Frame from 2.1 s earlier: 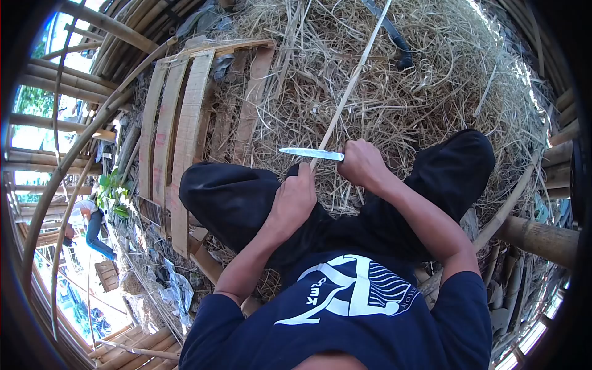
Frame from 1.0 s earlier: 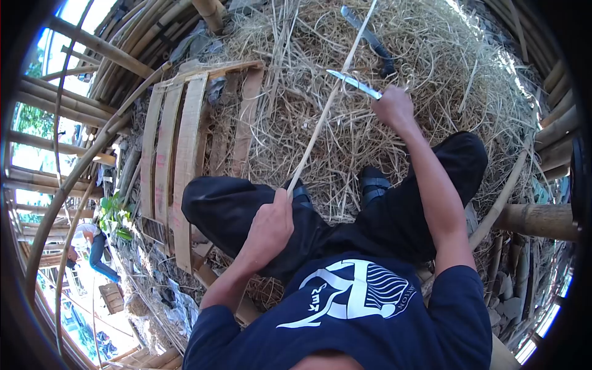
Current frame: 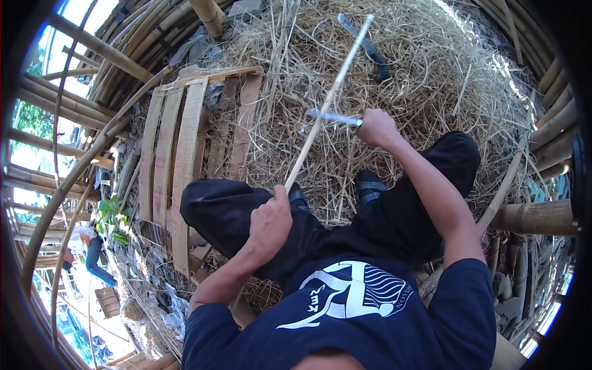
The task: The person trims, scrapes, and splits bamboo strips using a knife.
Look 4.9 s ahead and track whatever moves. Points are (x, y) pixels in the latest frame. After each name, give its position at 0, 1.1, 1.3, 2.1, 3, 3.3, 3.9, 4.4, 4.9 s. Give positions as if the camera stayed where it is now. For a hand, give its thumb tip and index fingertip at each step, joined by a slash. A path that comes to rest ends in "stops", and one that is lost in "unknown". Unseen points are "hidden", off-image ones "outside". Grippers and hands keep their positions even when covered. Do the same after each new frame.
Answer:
knife with a silver blade and black handle: (343, 119) (351, 101) (342, 96) (350, 104) (358, 54) (319, 135) (390, 49) (408, 40) (344, 70)
long flat bamboo strip: (302, 155) (306, 156) (297, 147) (309, 147) (303, 146) (298, 147) (305, 152) (309, 143) (306, 135)
left hand: (283, 200)/(279, 200) (287, 188)/(291, 202) (278, 181)/(289, 192) (287, 184)/(290, 195) (280, 188)/(282, 198) (277, 187)/(280, 198) (267, 209)/(268, 223) (245, 229)/(247, 242) unknown
right hand: (363, 130)/(368, 127) (348, 119)/(356, 127) (353, 114)/(360, 114) (351, 108)/(359, 124) (370, 66)/(380, 81) (343, 136)/(351, 128) (402, 53)/(415, 61) (417, 47)/(427, 58) (358, 75)/(374, 81)

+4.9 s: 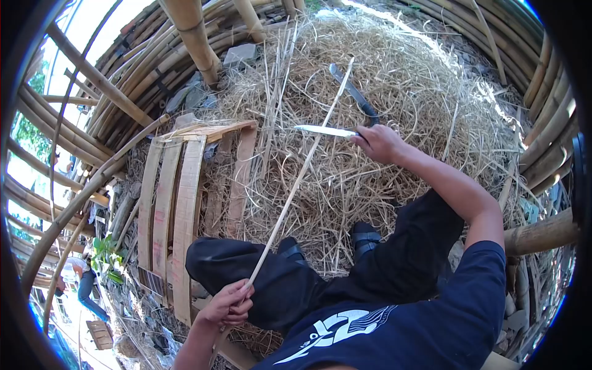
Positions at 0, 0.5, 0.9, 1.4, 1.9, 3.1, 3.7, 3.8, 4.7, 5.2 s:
knife with a silver blade and black handle: (339, 132) (384, 90) (346, 111) (433, 87) (379, 94) (299, 170) (300, 164) (310, 144) (308, 143) (325, 130)
long flat bamboo strip: (304, 202) (301, 194) (303, 191) (305, 187) (277, 187) (274, 192) (272, 188) (273, 192) (279, 188) (279, 192)
right hand: (352, 137)/(367, 141) (381, 90)/(389, 100) (359, 117)/(371, 121) (427, 80)/(431, 90) (373, 94)/(377, 105) (318, 173)/(326, 172) (317, 164)/(331, 163) (323, 150)/(338, 152) (324, 151)/(332, 155) (340, 134)/(349, 137)

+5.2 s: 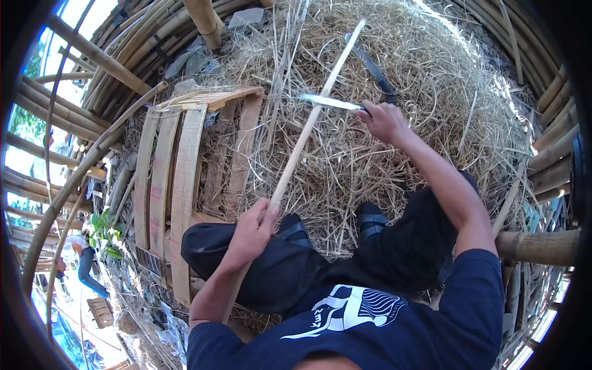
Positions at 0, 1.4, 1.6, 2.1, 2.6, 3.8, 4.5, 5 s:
knife with a silver blade and black handle: (342, 105) (337, 108) (313, 139) (344, 100) (331, 116) (365, 71) (345, 107) (370, 78)
long flat bamboo strip: (289, 171) (298, 178) (295, 173) (287, 170) (292, 169) (295, 170) (302, 174) (300, 174)
left hand: (275, 209)/(272, 218) (284, 211)/(277, 217) (282, 209)/(276, 214) (276, 210)/(269, 215) (278, 214)/(272, 218) (271, 235)/(268, 242) (265, 260)/(261, 264) (268, 254)/(266, 261)
right hand: (359, 110)/(368, 114) (351, 112)/(362, 123) (336, 138)/(349, 142) (366, 112)/(365, 115) (350, 128)/(354, 131) (379, 83)/(387, 102) (370, 109)/(380, 113) (382, 90)/(388, 107)

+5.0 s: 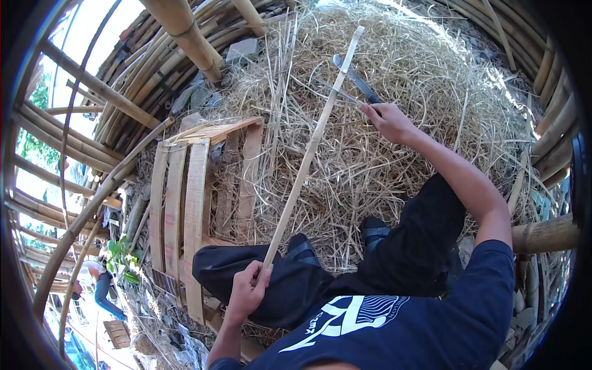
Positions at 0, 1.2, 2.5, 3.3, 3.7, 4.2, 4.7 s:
knife with a silver blade and black handle: (351, 98) (342, 141) (324, 115) (335, 113) (333, 117) (327, 114) (326, 113)
long flat bamboo strip: (294, 195) (316, 218) (297, 211) (301, 212) (304, 210) (309, 204) (308, 210)
left hand: (268, 269)/(267, 276) (282, 275)/(283, 251) (311, 152)/(321, 164) (320, 145)/(328, 155) (323, 150)/(326, 158) stops
right hand: (361, 108)/(373, 123) (326, 194)/(331, 203) (338, 127)/(354, 132) (349, 121)/(361, 126) (348, 124)/(359, 128) (344, 117)/(351, 115) (341, 112)/(348, 108)

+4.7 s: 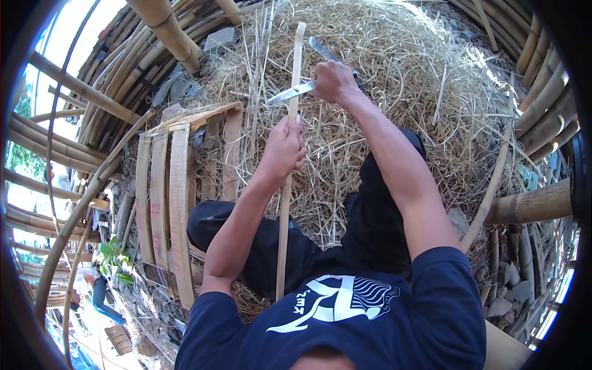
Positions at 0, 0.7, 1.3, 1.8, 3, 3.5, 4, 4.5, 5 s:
knife with a silver blade and black handle: (301, 89) (299, 109) (292, 108) (285, 103) (293, 115) (305, 109) (294, 106) (291, 93) (282, 91)
long flat bamboo strip: (288, 180) (283, 177) (280, 172) (273, 169) (278, 184) (278, 184) (279, 184) (284, 172) (292, 172)
left hand: (299, 119)/(302, 130) (288, 115)/(298, 125) (269, 98)/(280, 110) (262, 95)/(268, 103) (281, 128)/(291, 133) (281, 128)/(292, 139) (284, 123)/(290, 135) (287, 105)/(290, 116) (291, 105)/(294, 111)
right hand: (316, 87)/(322, 82) (308, 121)/(322, 118) (305, 112)/(321, 124) (299, 108)/(307, 111) (312, 119)/(318, 118) (324, 112)/(331, 107) (316, 106)/(321, 107) (312, 95)/(317, 96) (301, 98)/(308, 100)

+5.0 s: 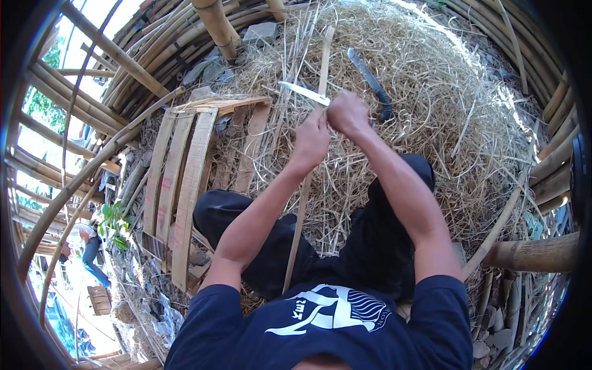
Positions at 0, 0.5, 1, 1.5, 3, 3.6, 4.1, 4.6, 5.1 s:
knife with a silver blade and black handle: (314, 96) (318, 100) (317, 97) (318, 97) (327, 97) (329, 94) (338, 98) (320, 122) (333, 98)
long flat bamboo strip: (309, 176) (303, 177) (303, 177) (299, 173) (307, 188) (307, 181) (313, 174) (292, 180) (312, 162)
left hand: (321, 111)/(322, 118) (323, 117)/(325, 128) (321, 114)/(322, 125) (315, 116)/(321, 122) (324, 118)/(330, 124) (325, 115)/(329, 119) (309, 214)/(314, 217) (288, 214)/(294, 225) (294, 209)/(300, 204)
right hand: (331, 106)/(337, 109) (339, 101)/(344, 101) (336, 105)/(341, 105) (339, 105)/(346, 109) (344, 97)/(350, 97) (342, 94)/(349, 90) (341, 111)/(356, 117) (314, 135)/(327, 145) (316, 117)/(322, 134)

